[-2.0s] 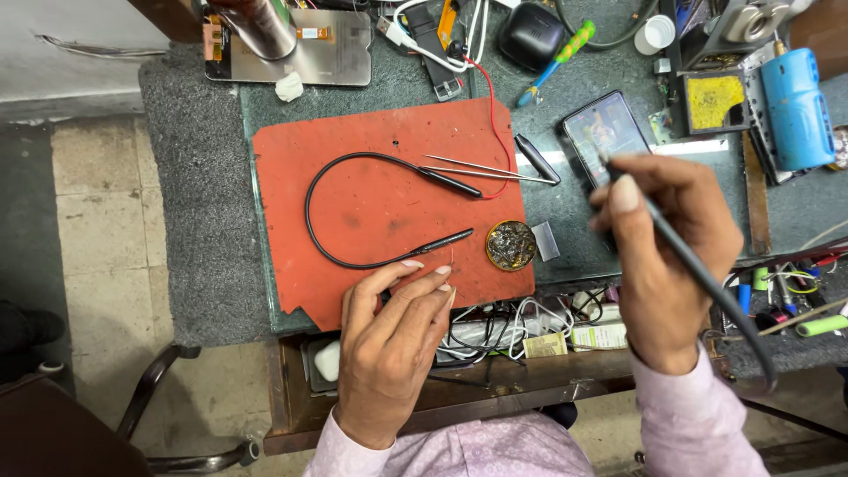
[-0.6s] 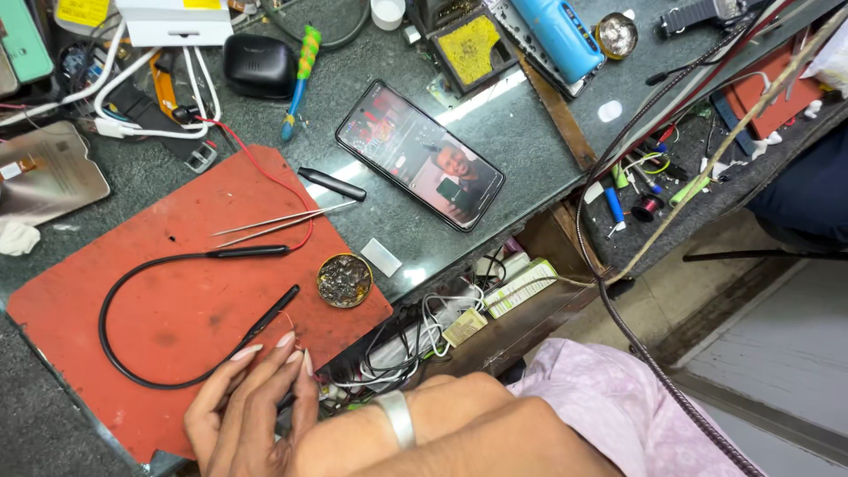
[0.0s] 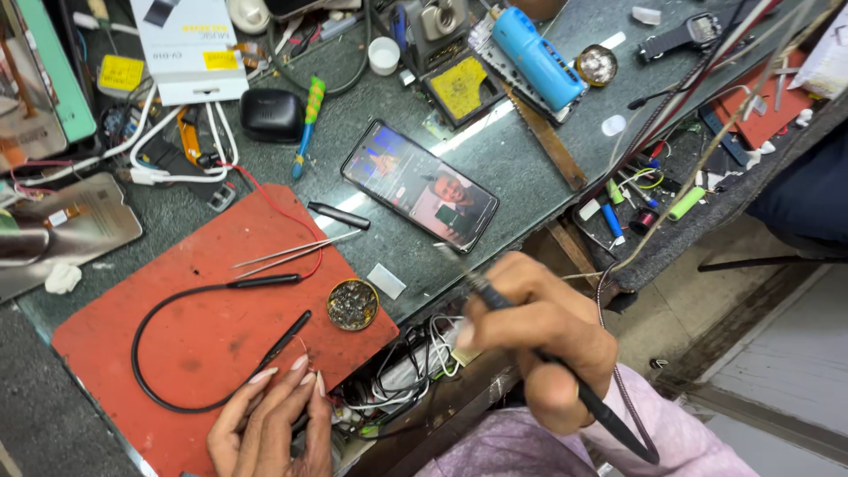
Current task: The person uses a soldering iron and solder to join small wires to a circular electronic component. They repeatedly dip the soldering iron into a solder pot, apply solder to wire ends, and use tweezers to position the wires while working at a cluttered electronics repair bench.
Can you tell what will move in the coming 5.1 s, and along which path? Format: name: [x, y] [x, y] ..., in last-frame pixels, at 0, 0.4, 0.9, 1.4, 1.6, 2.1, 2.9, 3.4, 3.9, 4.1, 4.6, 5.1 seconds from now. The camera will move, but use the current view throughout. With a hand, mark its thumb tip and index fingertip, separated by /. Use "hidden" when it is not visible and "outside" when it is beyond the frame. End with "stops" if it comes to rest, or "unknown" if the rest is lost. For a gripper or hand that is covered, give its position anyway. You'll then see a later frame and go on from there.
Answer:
black soldering iron: [550, 358] hidden hidden hidden hidden hidden [435, 314] [493, 308] [499, 301] [497, 301] [493, 301] [471, 343]
small component with thin red wires: [309, 363] [300, 366] [309, 358] [319, 349] [323, 346] [322, 357] [285, 383] [289, 379] [294, 379] stops
left hand: [318, 383]/[308, 379] [306, 387]/[296, 389] [303, 377]/[305, 382] [331, 385]/[326, 381] [333, 371]/[320, 363] [332, 382]/[317, 369] [296, 402]/[283, 396] [301, 401]/[286, 394] [308, 402]/[293, 394] [308, 403]/[294, 396] [309, 401]/[295, 393] [306, 405]/[292, 401]
right hand: [559, 401]/[474, 337] [840, 160]/[816, 127] [691, 38]/[695, 45] [590, 39]/[601, 37] [574, 51]/[585, 46] [633, 87]/[648, 77] [389, 277]/[382, 259] [450, 276]/[462, 265] [453, 266]/[461, 267] [449, 268]/[456, 265] [447, 271]/[452, 264] [430, 318]/[438, 305]

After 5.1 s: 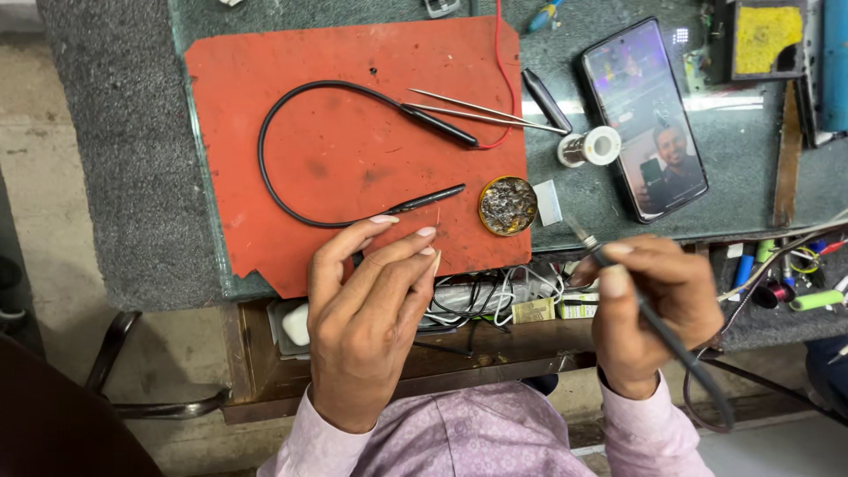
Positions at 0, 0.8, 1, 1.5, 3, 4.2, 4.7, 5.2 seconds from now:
black soldering iron: [652, 318] [558, 327] [558, 327] stops
right hand: [616, 263]/[631, 255] [486, 287]/[488, 260] [484, 284]/[487, 259] [489, 284]/[491, 260] [485, 282]/[497, 264] [485, 281]/[494, 266] [491, 282]/[501, 265] [495, 283]/[505, 269]

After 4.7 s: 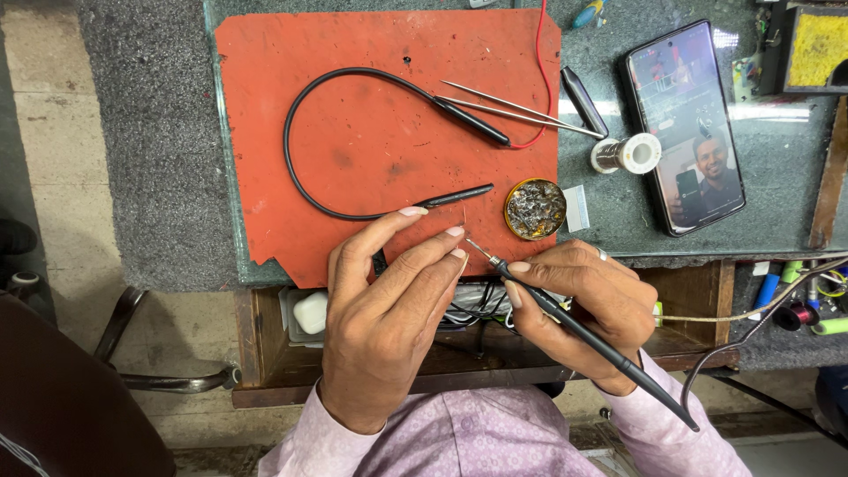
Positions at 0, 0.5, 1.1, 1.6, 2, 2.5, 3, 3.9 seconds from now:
black soldering iron: [584, 334] [584, 334] [585, 334] [597, 342] [616, 342] [685, 350] outside hidden
small component with thin red wires: [462, 240] [461, 239] [463, 239] [466, 241] [468, 243] [464, 248] [461, 261] [462, 271]
left hand: [454, 277]/[458, 251] [454, 276]/[458, 248] [459, 275]/[457, 255] [459, 280]/[463, 254] [462, 277]/[463, 256] [460, 276]/[459, 257] [450, 275]/[438, 231] [455, 287]/[444, 250]
right hand: [510, 280]/[524, 264] [514, 282]/[527, 268] [513, 282]/[527, 268] [527, 285]/[542, 271] [551, 279]/[574, 270] [648, 259]/[673, 258] outside unknown

